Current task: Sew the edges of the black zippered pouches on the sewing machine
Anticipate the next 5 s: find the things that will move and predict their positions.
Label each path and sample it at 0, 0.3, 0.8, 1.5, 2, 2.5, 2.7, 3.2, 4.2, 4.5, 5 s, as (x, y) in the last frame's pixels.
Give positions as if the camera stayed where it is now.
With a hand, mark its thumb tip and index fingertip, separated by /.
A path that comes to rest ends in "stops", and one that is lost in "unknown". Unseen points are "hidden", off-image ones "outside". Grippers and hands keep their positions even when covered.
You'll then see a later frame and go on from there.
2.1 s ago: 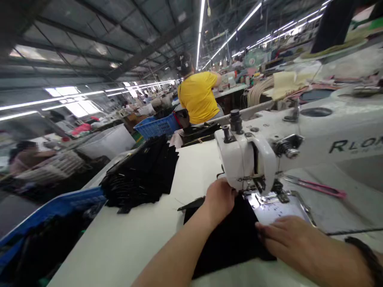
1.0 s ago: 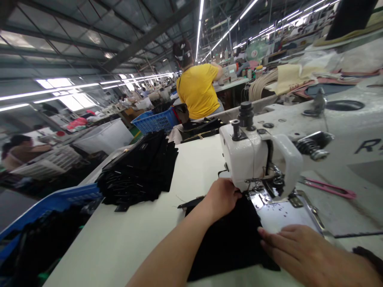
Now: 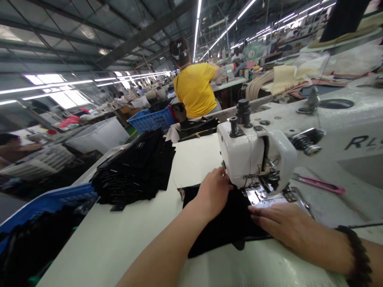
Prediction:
black zippered pouch: (220, 218) (216, 206) (216, 208) (217, 211) (216, 211) (217, 212) (216, 210) (216, 209) (212, 192) (210, 187) (210, 185)
left hand: (236, 189)/(236, 185) (243, 218)/(249, 215) (245, 219)/(254, 214) (254, 232)/(262, 229) (254, 236)/(260, 229) (255, 235)/(258, 231) (254, 236)/(258, 231) (254, 236)/(257, 233) (242, 212)/(247, 210) (240, 200)/(244, 201) (240, 196)/(241, 199)
right hand: (266, 221)/(253, 223) (263, 222)/(264, 227) (263, 232)/(265, 240) (272, 244)/(268, 248) (268, 245)/(266, 248) (270, 234)/(265, 235) (273, 247)/(268, 251) (271, 237)/(269, 245) (269, 223)/(257, 224) (270, 223)/(256, 224) (270, 226)/(258, 228)

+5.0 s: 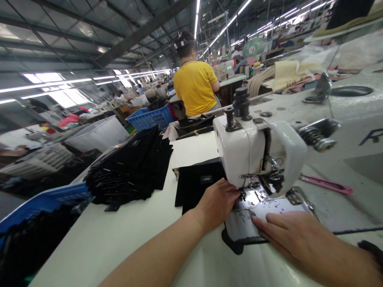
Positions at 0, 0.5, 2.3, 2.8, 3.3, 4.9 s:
black zippered pouch: (207, 185) (239, 257) (233, 243) (233, 240) (233, 235) (241, 279)
left hand: (238, 197)/(240, 200) (244, 224)/(242, 218) (255, 231)/(255, 226) (254, 231)/(252, 223) (265, 278)/(261, 264) outside

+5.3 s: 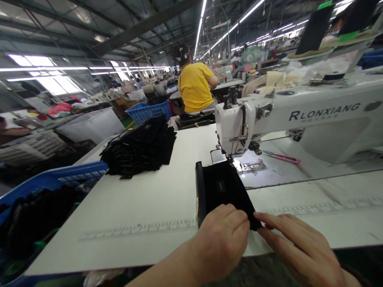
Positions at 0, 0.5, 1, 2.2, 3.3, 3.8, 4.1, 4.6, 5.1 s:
black zippered pouch: (224, 195) (224, 194) (224, 194) (221, 185) (214, 160) (210, 154) (209, 154) (202, 173) (206, 187)
left hand: (248, 229)/(253, 225) (255, 240)/(254, 239) (252, 234)/(253, 230) (239, 219)/(241, 213) (227, 184)/(230, 177) (222, 176)/(226, 168) (222, 176)/(225, 168) (227, 189)/(222, 181) (231, 204)/(231, 183)
right hand: (279, 240)/(261, 235) (279, 240)/(264, 242) (276, 230)/(266, 238) (263, 211)/(251, 221) (241, 180)/(235, 179) (239, 180)/(236, 178) (239, 180)/(236, 178) (241, 181)/(235, 180) (240, 189)/(233, 181)

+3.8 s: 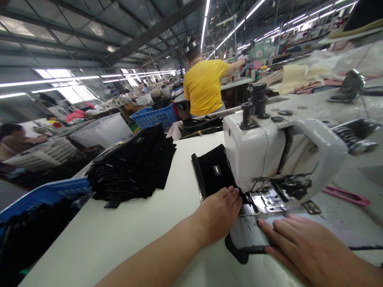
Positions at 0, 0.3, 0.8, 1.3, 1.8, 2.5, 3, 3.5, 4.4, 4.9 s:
black zippered pouch: (218, 177) (217, 176) (206, 212) (213, 239) (217, 243) (220, 244) (219, 236) (221, 237) (210, 206) (215, 207)
left hand: (236, 213)/(241, 199) (235, 212)/(239, 198) (247, 250)/(237, 228) (255, 285)/(253, 238) outside/(266, 265) (267, 282)/(262, 242) (262, 270)/(262, 239) (271, 271)/(266, 248) (245, 225)/(250, 214) (250, 238)/(252, 217)
right hand: (270, 246)/(259, 225) (270, 247)/(260, 225) (273, 245)/(259, 232) (267, 245)/(256, 231) (280, 257)/(265, 252) (298, 256)/(275, 258) (310, 263)/(286, 238) outside/(288, 280) (279, 218)/(262, 206) (297, 241)/(278, 221)

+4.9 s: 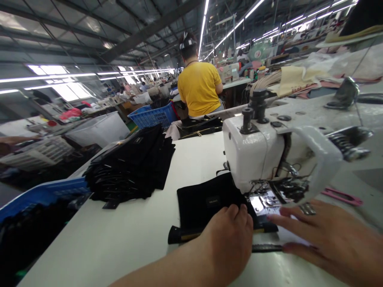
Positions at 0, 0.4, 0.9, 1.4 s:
black zippered pouch: (214, 207) (213, 203) (210, 195) (210, 193)
left hand: (248, 237)/(250, 217) (245, 233)/(248, 213) (241, 219)/(244, 201) (241, 218)/(243, 199)
right hand: (293, 240)/(275, 221) (276, 224)/(262, 227) (275, 214)/(255, 214) (276, 213)/(254, 207)

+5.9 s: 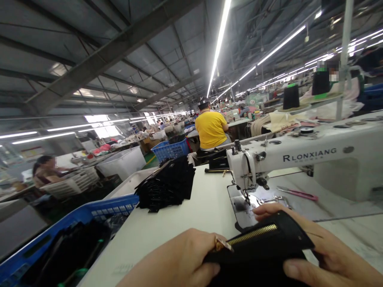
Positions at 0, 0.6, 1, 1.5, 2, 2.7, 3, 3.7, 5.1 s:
black zippered pouch: (257, 257) (236, 255) (239, 263) (233, 262) (222, 259) (220, 242) (226, 236) (231, 234) (234, 223)
left hand: (208, 269)/(227, 274) (231, 227)/(228, 225) (231, 221)/(225, 232) (232, 218)/(226, 226) (219, 212)/(211, 222) (229, 206)/(227, 210) (235, 205)/(235, 209) (240, 204)/(241, 209) (240, 195)/(246, 195)
right hand: (280, 258)/(261, 218) (258, 243)/(280, 266) (260, 246)/(286, 265) (258, 249)/(287, 262) (260, 263)/(277, 266) (253, 247)/(255, 238) (264, 230)/(246, 225) (264, 219)/(252, 225) (262, 217)/(265, 228)

